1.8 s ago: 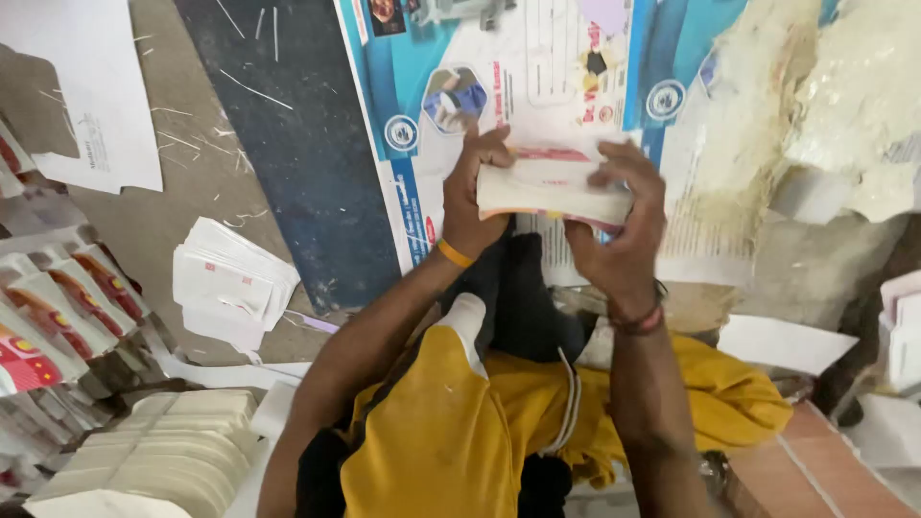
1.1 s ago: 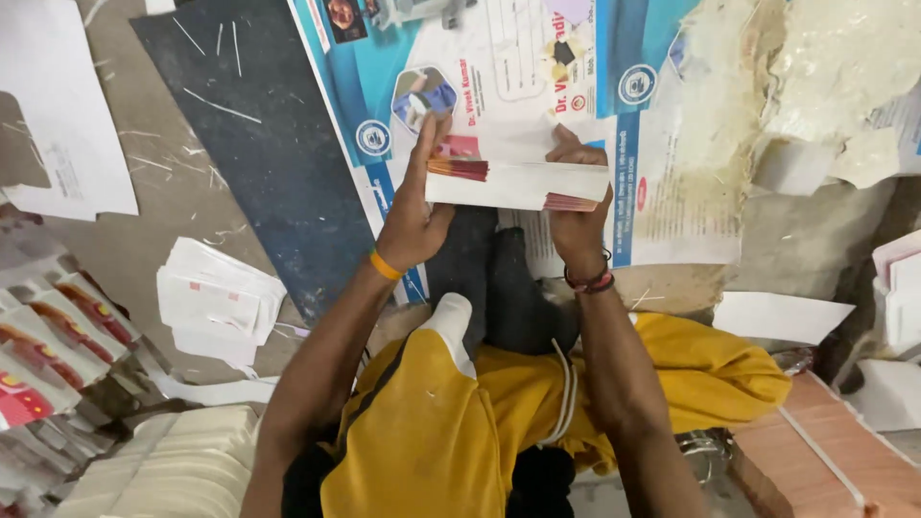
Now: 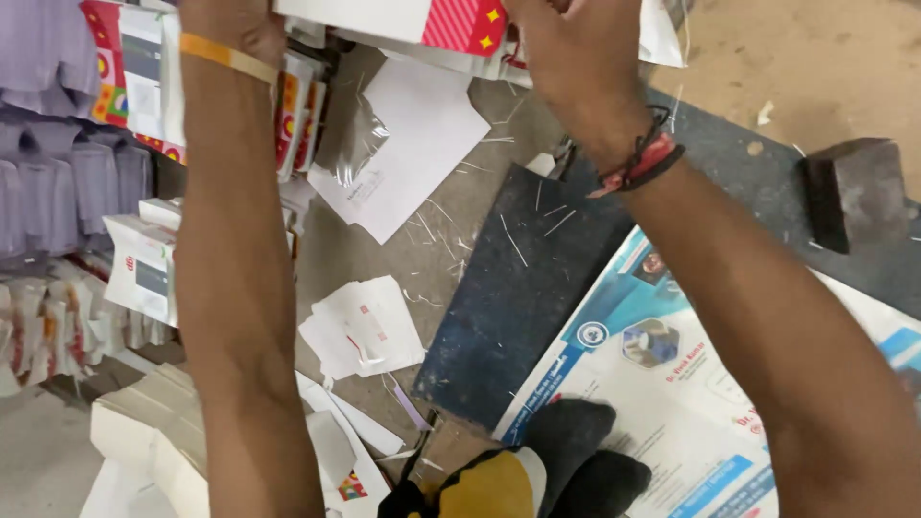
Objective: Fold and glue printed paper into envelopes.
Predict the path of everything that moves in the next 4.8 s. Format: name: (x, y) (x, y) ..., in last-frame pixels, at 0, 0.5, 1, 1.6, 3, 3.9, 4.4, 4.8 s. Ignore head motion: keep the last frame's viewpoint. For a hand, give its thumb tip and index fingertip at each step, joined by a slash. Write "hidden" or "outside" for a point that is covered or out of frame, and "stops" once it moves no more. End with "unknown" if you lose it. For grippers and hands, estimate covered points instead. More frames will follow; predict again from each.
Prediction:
stack of printed envelope blanks: outside outside outside outside (687, 470) (674, 406) (641, 381) (638, 365)
right hand: outside/(515, 20) outside/(573, 4) (767, 430)/(788, 417) outside (669, 459)/(728, 452) (653, 445)/(674, 454) (661, 430)/(685, 427) (749, 471)/(828, 444)

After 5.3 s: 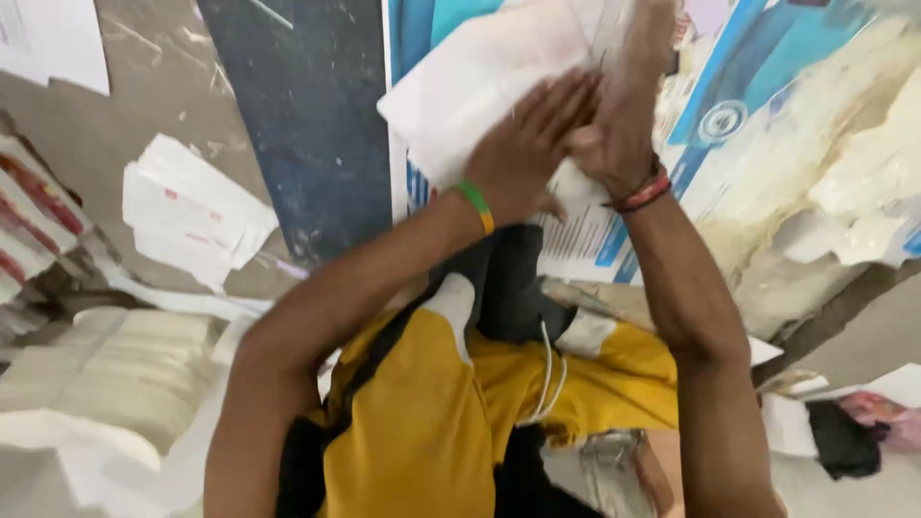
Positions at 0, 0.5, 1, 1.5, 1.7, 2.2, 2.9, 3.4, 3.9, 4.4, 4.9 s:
stack of printed envelope blanks: (489, 94) (474, 109) (485, 106) (459, 124) (473, 126) (466, 128) (470, 208) (540, 113) (624, 156) (620, 172) (573, 138)
dark rectangular weight block: hidden hidden outside (541, 89) outside hidden hidden hidden hidden hidden hidden
left hand: (563, 219)/(592, 103) (571, 260)/(579, 170) (574, 255)/(595, 156) (560, 255)/(570, 177) (535, 235)/(542, 178) (548, 200)/(570, 70) (518, 274)/(523, 256) (489, 135)/(484, 88) (546, 185)/(561, 131) (563, 199)/(581, 168) (501, 128)/(528, 111)
right hand: (598, 98)/(657, 27) outside (528, 155)/(544, 123) (491, 84)/(571, 27) outside (585, 159)/(605, 143) (586, 181)/(545, 169) (570, 182)/(600, 128) (618, 192)/(641, 167) (610, 197)/(630, 179) (579, 214)/(602, 210)

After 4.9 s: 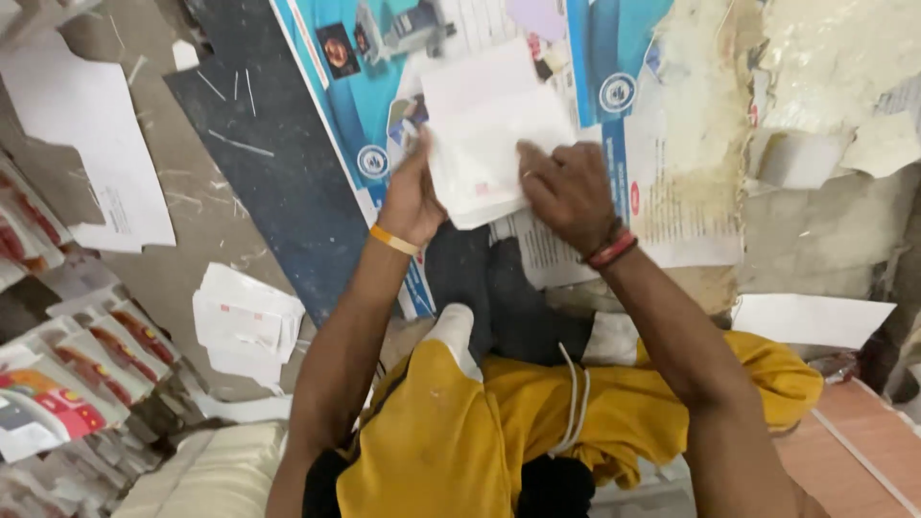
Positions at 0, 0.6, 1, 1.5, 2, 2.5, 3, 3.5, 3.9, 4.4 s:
stack of printed envelope blanks: (492, 132) (521, 186) (492, 173) (487, 185) (509, 172) (522, 145) (513, 132) (516, 113) (526, 120) (537, 122)
left hand: (434, 145)/(459, 128) (476, 194)/(468, 152) (457, 208)/(457, 187) (437, 203)/(437, 170) (479, 208)/(496, 178) (493, 137)/(499, 98) (551, 229)/(583, 148) (561, 206)/(587, 136) (564, 211)/(595, 144) (569, 221)/(604, 152)
right hand: (523, 189)/(535, 177) (537, 182)/(590, 136) (549, 184)/(560, 144) (535, 184)/(548, 168) (536, 204)/(548, 189) (557, 198)/(574, 179) (597, 154)/(609, 161) (606, 123)/(627, 136) (617, 147)/(640, 169) (620, 154)/(633, 174)

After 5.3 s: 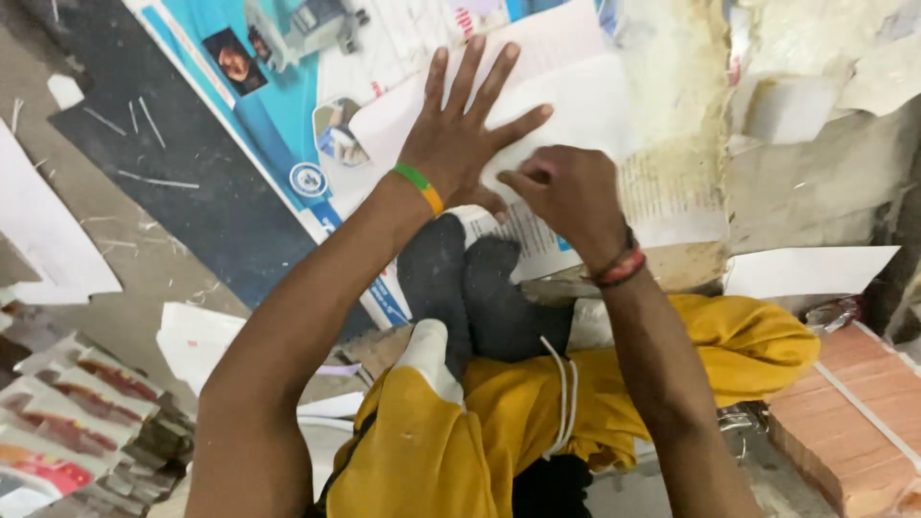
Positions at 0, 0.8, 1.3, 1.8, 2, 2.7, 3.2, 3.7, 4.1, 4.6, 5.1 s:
stack of printed envelope blanks: (492, 104) (477, 91) (462, 87) (454, 111) (456, 110) (453, 73) (453, 81) (452, 84) (456, 119) (448, 104) (459, 87)
white glue sponge: (789, 109) outside (837, 150) (572, 128) (513, 136) (498, 112) (485, 123) (517, 110) (556, 147) (582, 133) (495, 113)
left hand: (498, 191)/(557, 93) (547, 180)/(575, 105) (531, 191)/(545, 109) (489, 197)/(454, 93) (485, 208)/(455, 97) (491, 185)/(431, 79) (489, 191)/(437, 83) (492, 195)/(432, 83) (489, 186)/(420, 77) (487, 186)/(420, 80) (477, 177)/(421, 71)
right hand: (530, 160)/(544, 168) (844, 21)/outside (861, 170)/(826, 140) (571, 135)/(601, 89) (537, 147)/(574, 112) (500, 160)/(519, 113) (492, 159)/(507, 110) (512, 144)/(540, 99) (544, 160)/(573, 118) (573, 140)/(608, 95) (499, 146)/(511, 84)

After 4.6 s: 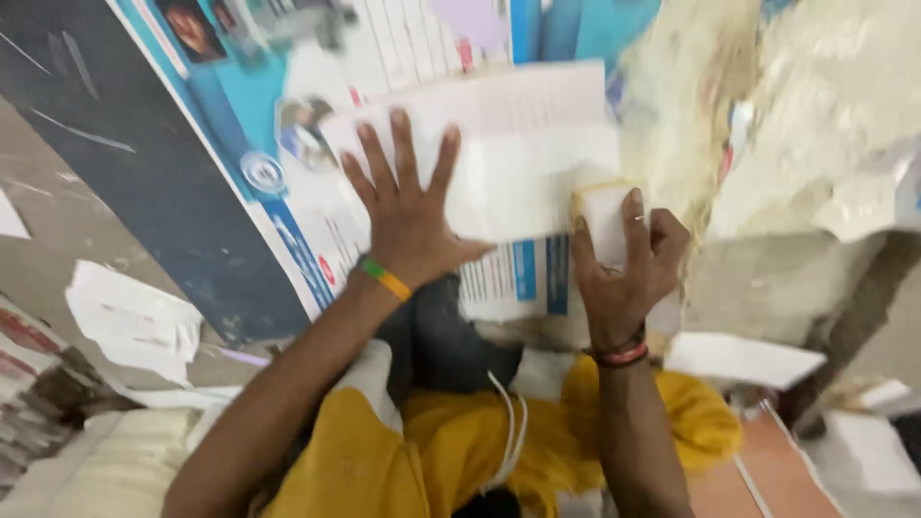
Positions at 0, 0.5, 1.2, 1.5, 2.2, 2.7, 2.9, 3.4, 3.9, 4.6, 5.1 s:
stack of printed envelope blanks: (478, 155) (494, 142) (499, 141) (494, 139) (501, 147) (524, 156) (523, 150) (510, 162) (545, 176) (545, 176) (530, 169)
small bunch of printed envelope blanks: hidden hidden hidden hidden hidden hidden hidden hidden (375, 154) (90, 140) (97, 147)
white glue sponge: (607, 222) (523, 189) (525, 211) (645, 205) (583, 186) (773, 234) stops
left hand: (496, 235)/(454, 120) (488, 224)/(457, 112) (478, 235)/(456, 120) (480, 238)/(454, 117) (486, 237)/(463, 117) (486, 141)/(488, 66) (476, 115)/(487, 90) (445, 148)/(468, 121) (301, 203)/(298, 137) (38, 175)/(19, 135) (488, 220)/(518, 194)
right hand: (593, 215)/(640, 186) (518, 204)/(548, 154) (500, 229)/(533, 193) (610, 208)/(650, 188) (561, 194)/(613, 161) (764, 235)/(828, 226) (563, 260)/(588, 247) (420, 261)/(434, 226) (454, 225)/(477, 226) (465, 224)/(483, 233) (566, 252)/(581, 235)

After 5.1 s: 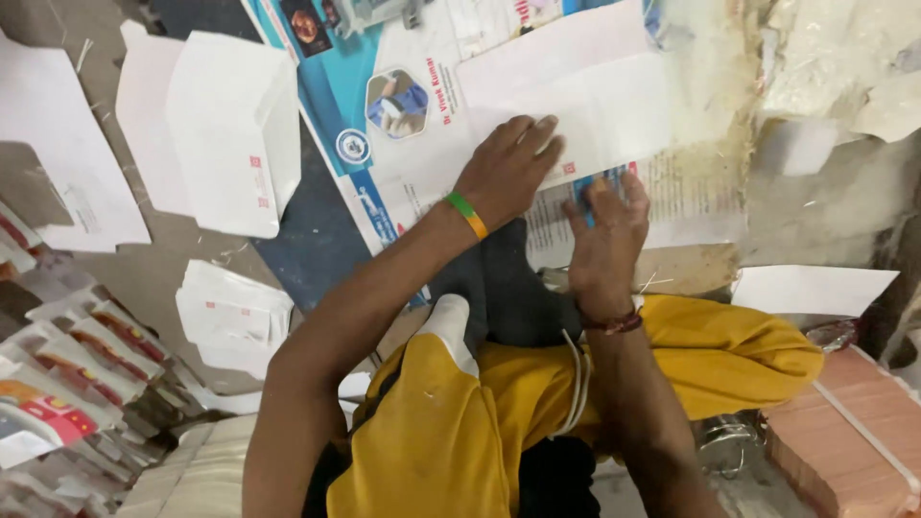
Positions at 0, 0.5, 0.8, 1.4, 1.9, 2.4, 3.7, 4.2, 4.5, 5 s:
stack of printed envelope blanks: (568, 104) (609, 135) (564, 138) (571, 112) (469, 137) (490, 150) (487, 155) (481, 143) stops
left hand: (534, 170)/(559, 140) (518, 146)/(524, 96) (483, 165)/(479, 129) (470, 150)/(474, 103) (442, 138)/(442, 107) (457, 111)/(471, 78) (449, 178)/(453, 153) (450, 165)/(449, 144) (443, 163)/(453, 140) (438, 168)/(452, 141)
right hand: (608, 187)/(619, 173) (612, 175)/(622, 176) (607, 153)/(634, 158) (593, 148)/(609, 117) (514, 172)/(525, 174) (517, 205)/(537, 195) (570, 188)/(575, 162) (575, 179)/(579, 152) (571, 171)/(580, 153) (556, 182)/(569, 149)

